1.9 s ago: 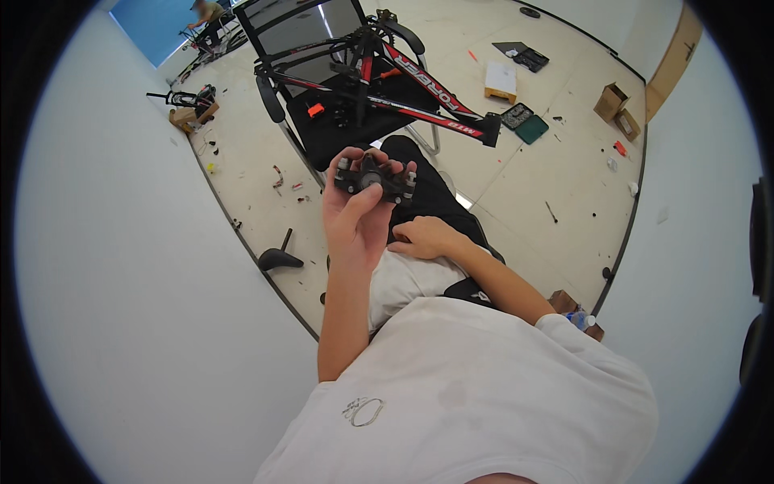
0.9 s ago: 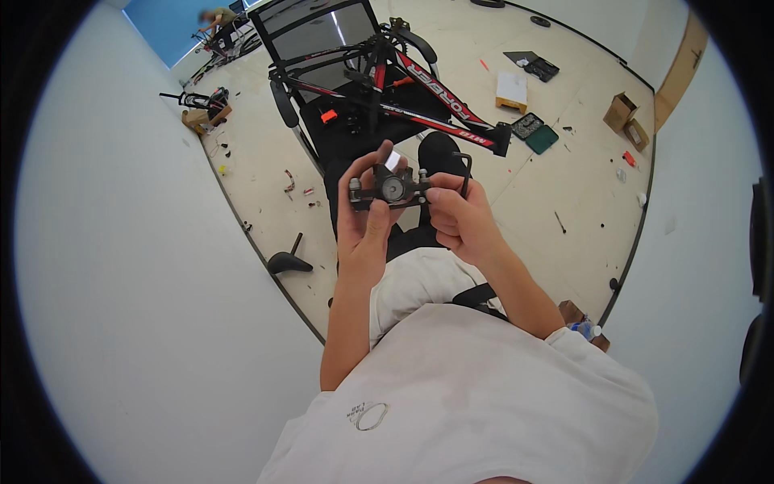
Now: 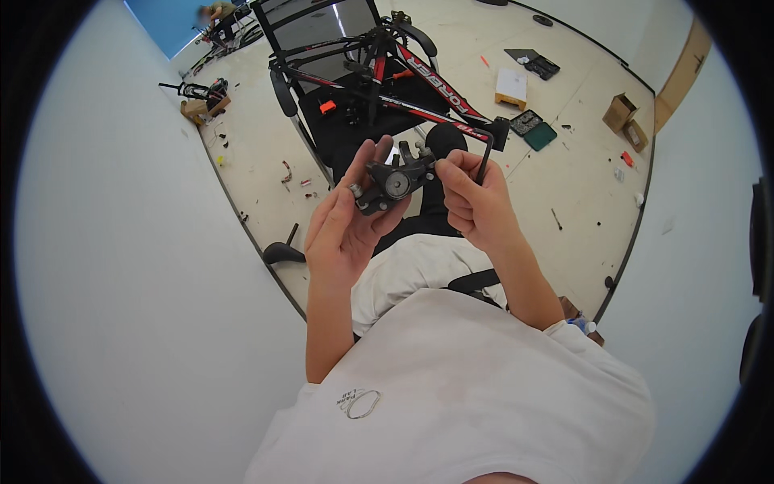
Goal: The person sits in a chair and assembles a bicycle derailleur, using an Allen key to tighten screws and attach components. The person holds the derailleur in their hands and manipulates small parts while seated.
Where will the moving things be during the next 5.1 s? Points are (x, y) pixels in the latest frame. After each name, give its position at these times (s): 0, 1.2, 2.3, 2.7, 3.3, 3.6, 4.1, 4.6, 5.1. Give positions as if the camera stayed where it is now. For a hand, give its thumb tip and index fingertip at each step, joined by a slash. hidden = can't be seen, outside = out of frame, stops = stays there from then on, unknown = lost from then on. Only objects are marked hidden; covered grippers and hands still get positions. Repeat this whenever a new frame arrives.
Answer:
black bicycle brake caliper with silver bolts: (395, 181) (390, 183) (391, 173) (389, 180) (388, 177) (391, 186) (396, 187) (402, 197) (386, 196)
black L-shaped Allen key: (483, 167) (483, 171) (487, 166) (484, 171) (483, 171) (482, 176) (471, 180) (475, 191) (467, 186)
left hand: (339, 183)/(368, 145) (333, 185)/(369, 149) (346, 178)/(369, 158) (357, 193)/(365, 159) (362, 186)/(365, 164) (358, 188)/(361, 176) (372, 191)/(367, 170) (404, 201)/(408, 176) (404, 203)/(395, 186)
right hand: (440, 164)/(452, 180) (445, 168)/(446, 185) (442, 163)/(454, 179) (440, 171)/(446, 179) (436, 173)/(439, 175) (433, 179)/(440, 182) (427, 182)/(426, 174) (423, 188)/(425, 176) (464, 157)/(446, 187)

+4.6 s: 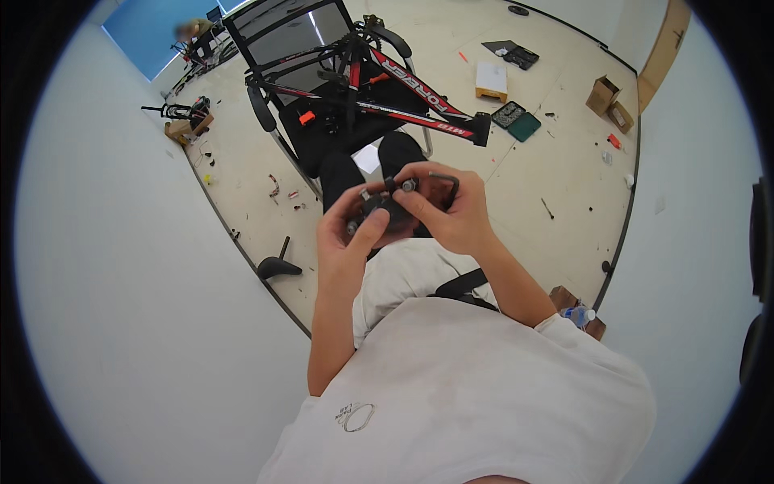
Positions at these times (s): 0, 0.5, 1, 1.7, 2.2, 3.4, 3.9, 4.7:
black bicycle brake caliper with silver bolts: (379, 207) (363, 206) (368, 210) (365, 202) (386, 225) (399, 215) (374, 209) (391, 217)
black L-shaped Allen key: (452, 194) (444, 190) (422, 215) (453, 207) (472, 203) (483, 184) (416, 235) hidden
left hand: (380, 211)/(383, 185) (382, 212)/(372, 196) (377, 214)/(364, 200) (361, 210)/(358, 204) (403, 228)/(388, 202) (427, 219)/(405, 195) (390, 209)/(373, 182) (418, 222)/(392, 190)
right hand: (400, 196)/(401, 183) (437, 161)/(422, 192) (420, 194)/(438, 228) (399, 199)/(419, 227) (509, 134)/(506, 177) (493, 135)/(499, 181) (398, 203)/(431, 225) (424, 189)/(443, 218)

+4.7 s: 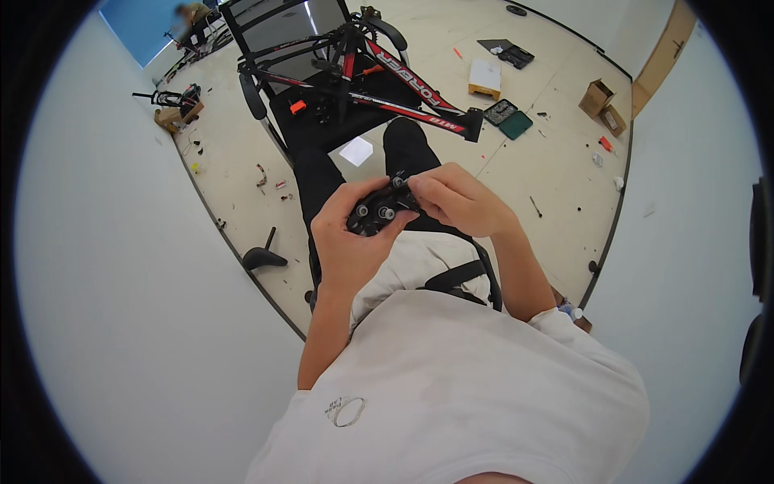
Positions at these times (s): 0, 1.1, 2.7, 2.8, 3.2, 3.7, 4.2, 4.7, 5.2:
black bicycle brake caliper with silver bolts: (382, 207) (360, 206) (377, 204) (378, 208) (367, 210) (383, 222) (384, 209) (354, 206) (397, 219)
black L-shaped Allen key: hidden hidden (388, 209) (387, 208) (401, 206) (383, 197) (387, 197) (393, 198) (411, 185)
left hand: (410, 213)/(385, 180) (378, 211)/(371, 201) (366, 180)/(377, 192) (367, 182)/(378, 193) (361, 185)/(373, 196) (389, 199)/(392, 207) (380, 193)/(382, 199) (337, 181)/(350, 185) (407, 214)/(412, 201)
right hand: (418, 179)/(436, 210) (384, 204)/(403, 221) (386, 215)/(397, 212) (386, 218)/(398, 214) (407, 210)/(418, 208) (387, 196)/(379, 187) (370, 248)/(361, 243) (404, 210)/(390, 208) (408, 172)/(401, 164)

